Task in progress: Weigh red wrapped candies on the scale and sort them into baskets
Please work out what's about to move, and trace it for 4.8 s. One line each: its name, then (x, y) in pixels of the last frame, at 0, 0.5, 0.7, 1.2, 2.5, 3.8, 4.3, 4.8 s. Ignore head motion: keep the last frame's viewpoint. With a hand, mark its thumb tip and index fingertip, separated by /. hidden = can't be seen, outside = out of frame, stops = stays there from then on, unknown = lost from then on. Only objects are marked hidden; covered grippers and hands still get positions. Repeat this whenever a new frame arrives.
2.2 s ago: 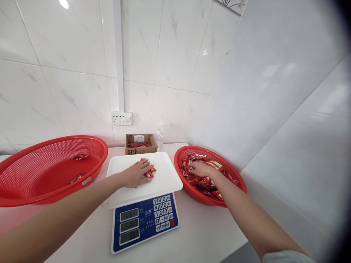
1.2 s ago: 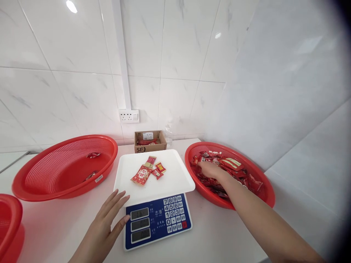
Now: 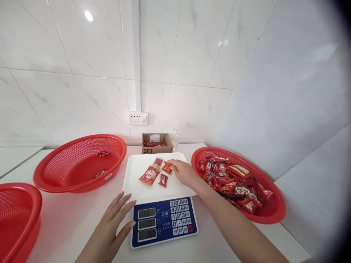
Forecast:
large red and gold candy packet: (150, 175) (150, 175) (150, 175) (154, 170) (156, 168) (155, 173) (155, 175) hidden
left hand: (131, 220)/(136, 201) (135, 217)/(142, 197) (150, 207)/(158, 189) (155, 183)/(161, 176) (161, 186)/(166, 177) (159, 171)/(163, 169) (159, 172)/(164, 169) (164, 171)/(168, 168)
right hand: (173, 166)/(165, 162) (171, 167)/(162, 163) (172, 164)/(166, 159) (164, 174)/(160, 170) (167, 178)/(160, 176) (168, 169)/(160, 170) (167, 169)/(161, 170) (169, 170)/(163, 172)

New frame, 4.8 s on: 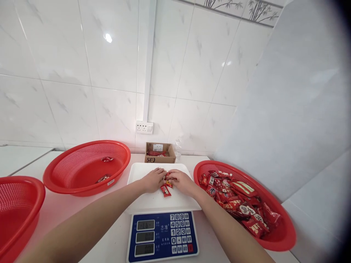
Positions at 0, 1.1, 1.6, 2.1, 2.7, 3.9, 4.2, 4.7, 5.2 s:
large red and gold candy packet: hidden hidden (157, 185) (155, 184) (156, 186) (147, 180) (146, 180) (146, 180) hidden
left hand: (166, 181)/(169, 178) (166, 182)/(167, 169) (161, 179)/(163, 174) (163, 176)/(163, 172) (168, 174)/(167, 169) (169, 193)/(175, 188) (167, 194)/(173, 185) (176, 184)/(174, 172) (170, 176)/(169, 168)
right hand: (171, 180)/(165, 181) (177, 179)/(169, 179) (196, 206)/(189, 201) (217, 202)/(212, 196) stops

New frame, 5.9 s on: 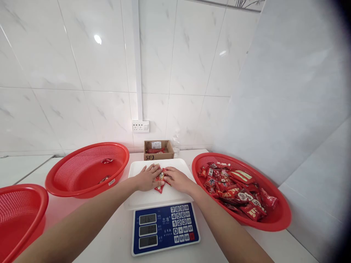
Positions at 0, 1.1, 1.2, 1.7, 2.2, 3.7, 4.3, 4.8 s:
left hand: (166, 183)/(163, 169) (154, 175)/(153, 170) (154, 174)/(154, 170) (157, 169)/(157, 165) (120, 205)/(118, 206) (124, 203)/(125, 204) stops
right hand: (164, 177)/(160, 178) (164, 181)/(161, 175) (165, 179)/(162, 175) (172, 177)/(169, 173) (215, 196)/(206, 187) (208, 179)/(202, 176) (203, 178)/(202, 174) (201, 176)/(201, 175)

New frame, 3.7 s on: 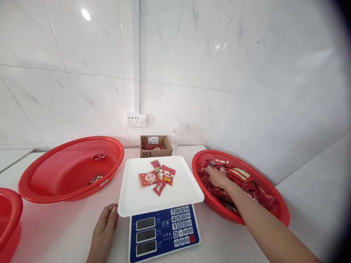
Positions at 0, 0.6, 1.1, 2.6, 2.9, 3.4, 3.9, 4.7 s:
red candy with white label: hidden hidden (202, 171) (173, 166) (163, 169) (159, 173) (159, 173) (162, 175)
right hand: (206, 177)/(200, 174) (201, 176)/(200, 172) (201, 174)/(200, 173) (171, 168)/(168, 164) (164, 170)/(156, 163) (167, 177)/(156, 176) (167, 176)/(156, 174) (171, 181)/(166, 179)

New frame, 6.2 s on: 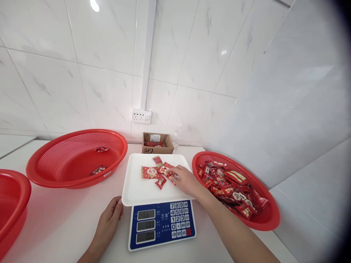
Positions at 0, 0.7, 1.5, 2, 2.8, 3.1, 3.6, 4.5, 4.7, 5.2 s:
large red and gold candy packet: (150, 172) (150, 172) (145, 170) (145, 170) (143, 166) (140, 167) (146, 163) (160, 160) (163, 161) (165, 160)
pink and gold wrapped candy: (158, 161) (158, 161) (158, 161) (158, 158) (161, 160) (160, 161) (166, 162) (169, 167) (169, 168) (172, 169)
red candy with yellow label: (173, 180) (174, 180) (174, 180) (175, 182) (168, 184) (167, 183) (167, 185) (160, 185) (158, 185) hidden
red candy with white print: (169, 167) (169, 167) (169, 167) (172, 169) (170, 174) (168, 171) (170, 174) (170, 181) (167, 181) (165, 182)
left hand: (124, 200)/(126, 200) (109, 199)/(111, 202) (174, 183)/(171, 171) (179, 178)/(172, 165) (175, 179)/(175, 169) (171, 170)/(163, 159) (176, 177)/(171, 165) (176, 182)/(175, 169) (173, 178)/(170, 160) (175, 179)/(172, 165)
right hand: (170, 176)/(167, 171) (197, 183)/(194, 175) (216, 197)/(211, 191) stops

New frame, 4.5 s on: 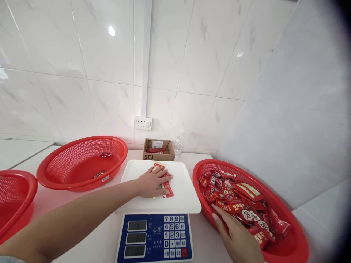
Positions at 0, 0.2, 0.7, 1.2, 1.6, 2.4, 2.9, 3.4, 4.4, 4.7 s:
large red and gold candy packet: (158, 167) (161, 168) (163, 168) (164, 169) (166, 173) stops
pink and gold wrapped candy: (166, 175) (166, 176) (169, 177) (168, 177) (169, 181) (170, 185) stops
red candy with yellow label: (154, 194) (152, 194) hidden hidden hidden hidden hidden hidden (127, 157) hidden
small red wrapped candy: hidden hidden hidden (158, 192) (156, 195) (154, 191) (151, 189) (147, 184) (142, 179) (142, 179)
left hand: (170, 192)/(173, 177) (167, 188)/(167, 168) (170, 189)/(170, 173) (166, 181)/(161, 165) (167, 192)/(170, 174) (162, 199)/(167, 172) (155, 196)/(156, 169) (152, 194)/(153, 170) (126, 157)/(127, 157) (131, 166)/(131, 158)
right hand: (215, 214)/(212, 207) (215, 215)/(212, 207) (215, 215)/(212, 207) (216, 215)/(212, 208) (215, 215)/(212, 208) (216, 214)/(212, 207) (216, 215)/(212, 208) (201, 198)/(198, 188) (197, 197)/(195, 190) (197, 198)/(196, 190)

